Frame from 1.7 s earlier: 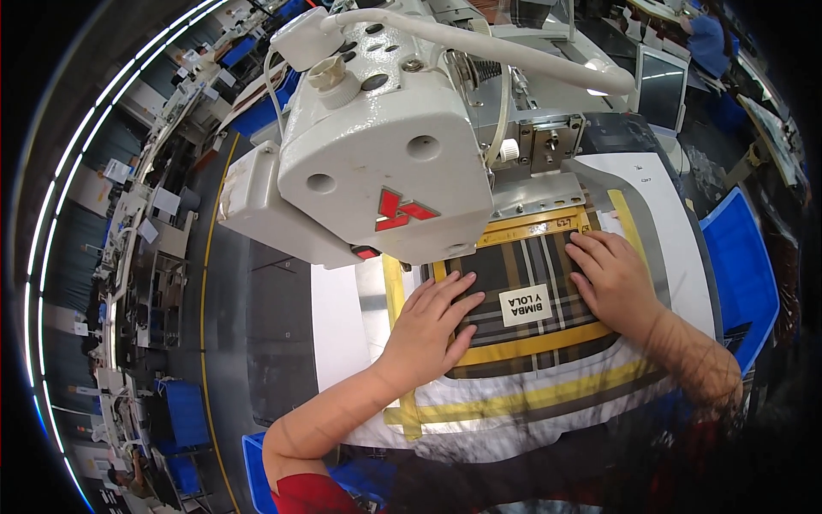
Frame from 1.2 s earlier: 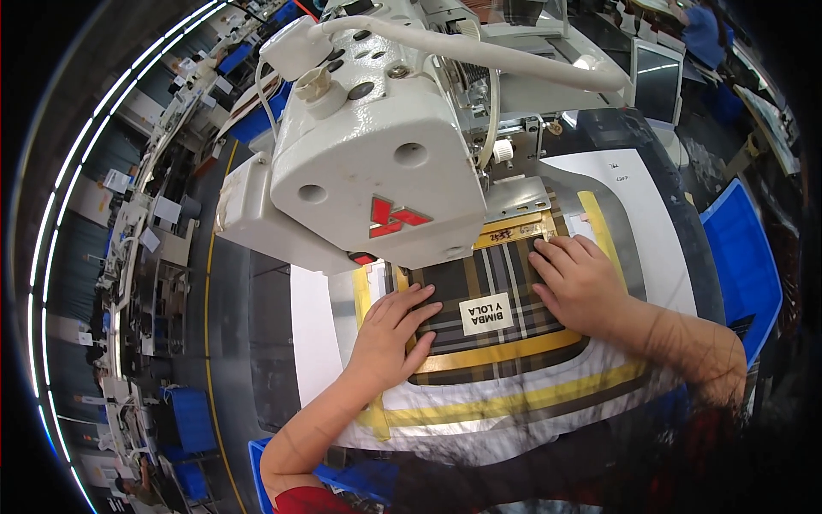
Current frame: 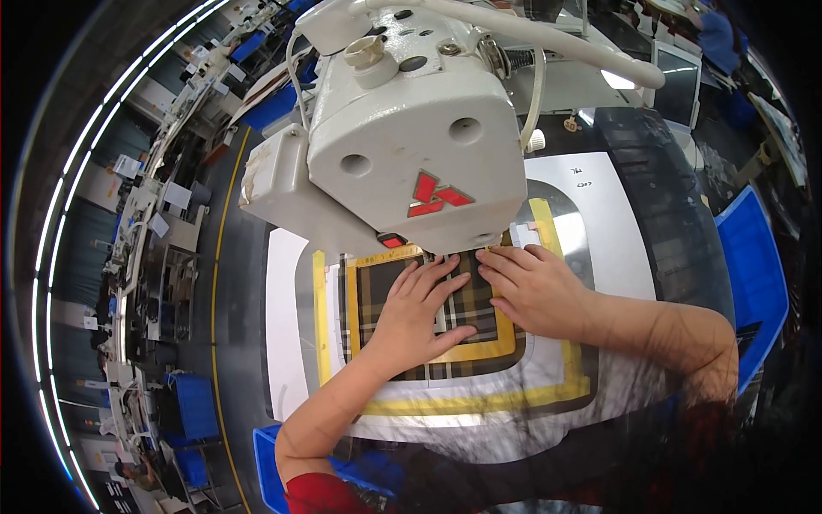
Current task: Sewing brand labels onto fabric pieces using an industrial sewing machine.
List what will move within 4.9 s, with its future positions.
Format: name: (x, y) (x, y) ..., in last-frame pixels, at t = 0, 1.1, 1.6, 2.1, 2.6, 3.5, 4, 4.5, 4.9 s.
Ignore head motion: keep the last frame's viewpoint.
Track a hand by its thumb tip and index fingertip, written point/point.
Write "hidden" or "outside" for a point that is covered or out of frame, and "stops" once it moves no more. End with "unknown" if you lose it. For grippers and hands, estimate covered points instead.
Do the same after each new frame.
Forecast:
plaid fabric piece with brand label: (434, 315) (415, 304) (414, 294) (399, 301) (406, 281) (419, 264) (513, 252) (582, 246) (548, 329)
left hand: (471, 329)/(463, 274) (466, 364)/(473, 330) (466, 357)/(470, 321) (457, 346)/(457, 303) (469, 387)/(477, 348) (446, 392)/(448, 376) (492, 396)/(494, 359) (490, 408)/(497, 362) (484, 415)/(489, 353)
right hand: (494, 301)/(486, 269) (504, 348)/(492, 331) (499, 338)/(488, 324) (496, 306)/(493, 297) (501, 283)/(491, 269) (514, 269)/(509, 261) (605, 255)/(602, 250) (669, 228)/(669, 226) (526, 475)/(527, 500)

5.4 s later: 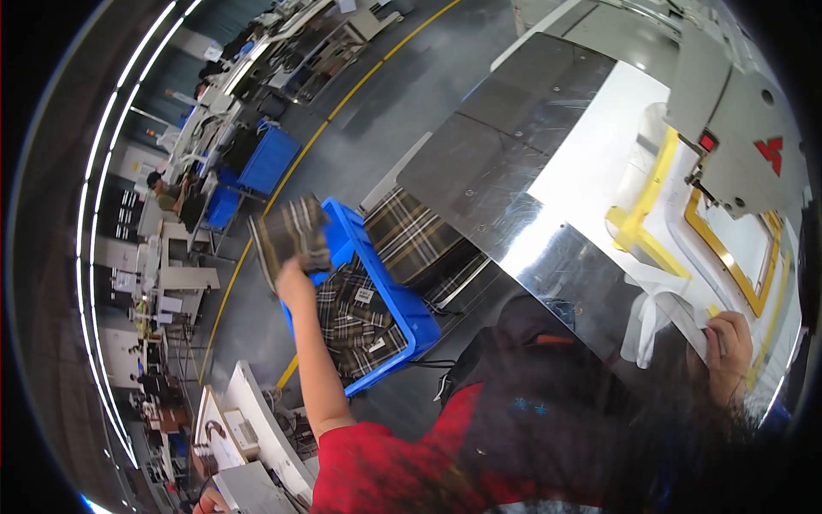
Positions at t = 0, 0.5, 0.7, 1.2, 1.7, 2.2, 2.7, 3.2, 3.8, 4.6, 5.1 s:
white backing strip: (681, 319) (698, 315) (709, 344) (682, 226) (695, 235) (708, 248) (714, 243) (711, 240) (719, 240) stops
bunch of white backing strips: (640, 328) (640, 328) (640, 328) (640, 328) (640, 328) (640, 328) (640, 328) (607, 295) hidden hidden hidden
left hand: (302, 267)/(297, 254) (660, 315)/(697, 259) (683, 336)/(679, 335) (666, 237)/(661, 217) (662, 274)/(683, 239) (659, 264)/(682, 235) (666, 268)/(688, 238) (638, 269)/(672, 259) (689, 275)/(731, 254) (411, 232)/(403, 218) (424, 249)/(421, 246)
right hand: (709, 334)/(714, 327) (699, 341)/(716, 326) (706, 369)/(726, 364) (685, 237)/(692, 242) (698, 245)/(709, 248) (726, 279)/(735, 294) (730, 282)/(744, 292) (736, 266)/(738, 275) (734, 265)/(738, 273) (745, 270)/(745, 279) (701, 315)/(706, 315)

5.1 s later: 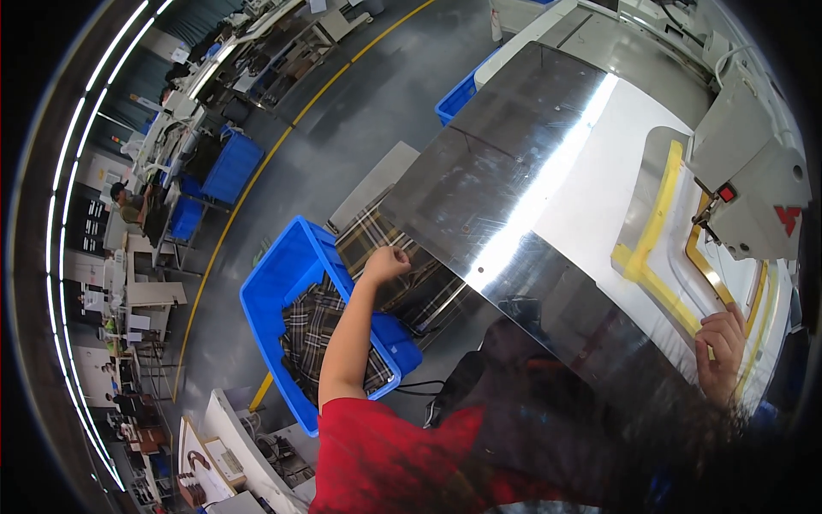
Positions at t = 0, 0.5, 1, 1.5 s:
plaid fabric piece: (392, 257) (382, 261) (314, 209) (512, 175)
bunch of white backing strips: hidden (624, 304) (605, 323) (593, 325)
left hand: (404, 267)/(401, 264) (360, 237)/(361, 236) (275, 202)/(296, 195) (528, 175)/(526, 169)
right hand: (699, 337)/(704, 337) (646, 380)/(648, 351) (633, 394)/(635, 368) (581, 379)/(585, 354)

